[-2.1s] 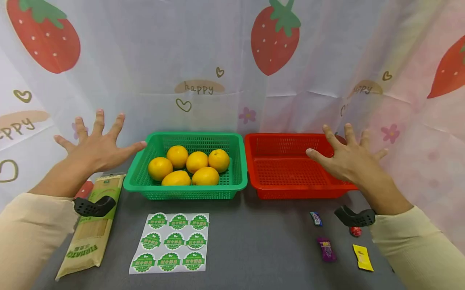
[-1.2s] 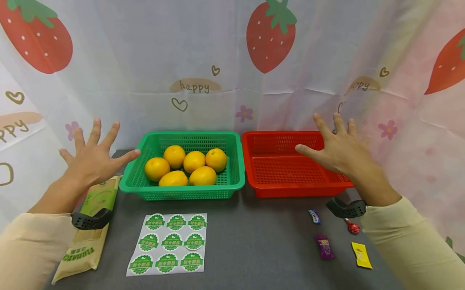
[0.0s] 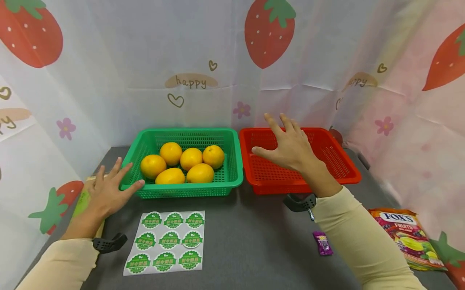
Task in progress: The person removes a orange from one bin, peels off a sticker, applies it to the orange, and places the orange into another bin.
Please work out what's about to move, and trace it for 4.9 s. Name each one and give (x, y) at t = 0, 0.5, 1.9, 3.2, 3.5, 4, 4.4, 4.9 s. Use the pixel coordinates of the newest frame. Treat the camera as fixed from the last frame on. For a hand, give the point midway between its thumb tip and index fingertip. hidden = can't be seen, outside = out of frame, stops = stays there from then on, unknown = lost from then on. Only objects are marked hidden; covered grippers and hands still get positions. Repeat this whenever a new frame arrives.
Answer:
orange: (213, 156) (213, 156) (212, 156) (214, 154) (220, 163) (239, 201) (244, 217) (246, 219)
left hand: (141, 170) (141, 175) (141, 175) (142, 174) (141, 174) (142, 175) (141, 174) (175, 193)
right hand: (256, 132) (232, 131) (205, 141) (211, 150) (216, 158) (236, 197) (242, 212) (245, 214)

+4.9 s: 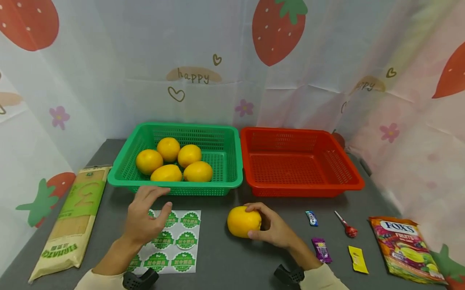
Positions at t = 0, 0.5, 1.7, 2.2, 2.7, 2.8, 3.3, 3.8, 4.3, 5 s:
round green and white sticker: (190, 220) (190, 220) (188, 209) (199, 209) (224, 213) (229, 214) (242, 221) stops
left hand: (172, 191) (187, 205) (182, 202) (192, 199) (217, 200) (222, 201) (235, 207) (239, 209) (248, 218) (240, 208)

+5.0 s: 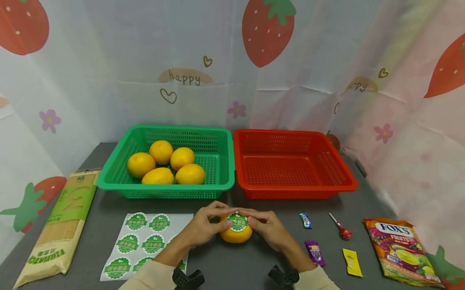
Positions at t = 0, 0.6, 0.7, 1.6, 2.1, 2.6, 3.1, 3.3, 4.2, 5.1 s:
orange: (236, 228) (237, 227) (236, 227) (237, 227) (237, 225) (265, 196) (295, 164) (302, 170) (323, 183) (319, 183)
round green and white sticker: (237, 222) (237, 223) (236, 223) (237, 222) (238, 219) (264, 188) (295, 158) (303, 164) (327, 181) (324, 182)
left hand: (232, 210) (236, 216) (236, 216) (237, 214) (238, 216) (262, 190) (289, 160) (297, 165) (305, 178) (301, 150)
right hand: (239, 211) (275, 187) (293, 175) (331, 167) (329, 175) stops

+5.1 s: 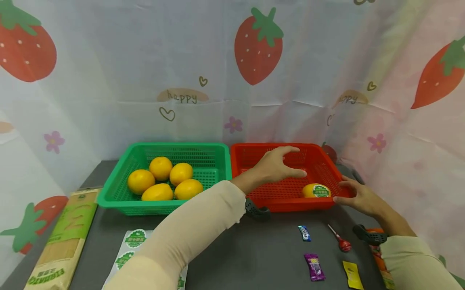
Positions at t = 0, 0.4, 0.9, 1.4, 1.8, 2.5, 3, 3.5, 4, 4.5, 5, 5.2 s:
left hand: (296, 161) (273, 151) (237, 152) (190, 156) (159, 165) (125, 177) (120, 183) stops
right hand: (325, 186) (325, 187) (325, 186) (325, 187) (325, 186) (325, 187) (326, 185) (321, 168) (290, 157) (253, 148) (227, 152) (220, 154)

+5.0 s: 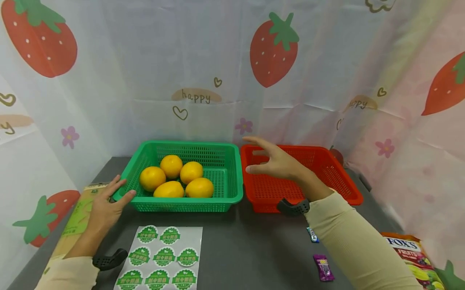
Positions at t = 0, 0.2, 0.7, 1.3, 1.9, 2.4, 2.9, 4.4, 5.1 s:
orange: (200, 188) (200, 188) (200, 188) (200, 188) (197, 189) (196, 186) (207, 178) (238, 237) (238, 239)
right hand: (241, 152) (233, 154) (213, 162) (198, 178) (196, 185) (197, 181) (206, 174) (236, 226) (237, 229)

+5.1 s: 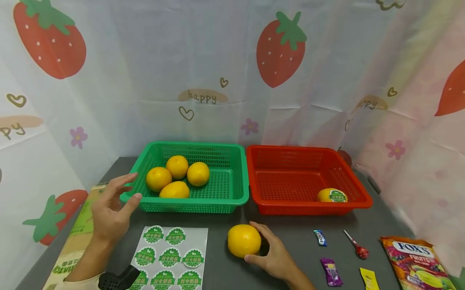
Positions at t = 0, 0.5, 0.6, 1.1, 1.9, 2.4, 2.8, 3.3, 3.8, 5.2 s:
round green and white sticker: (175, 236) (175, 236) (175, 236) (175, 236) (176, 234) (175, 223) (188, 224) (208, 224) (233, 232) (246, 238)
left hand: (141, 184) (167, 204) (171, 206) (175, 216) (178, 222) (176, 215) (185, 211) (206, 208) (231, 215) (249, 230)

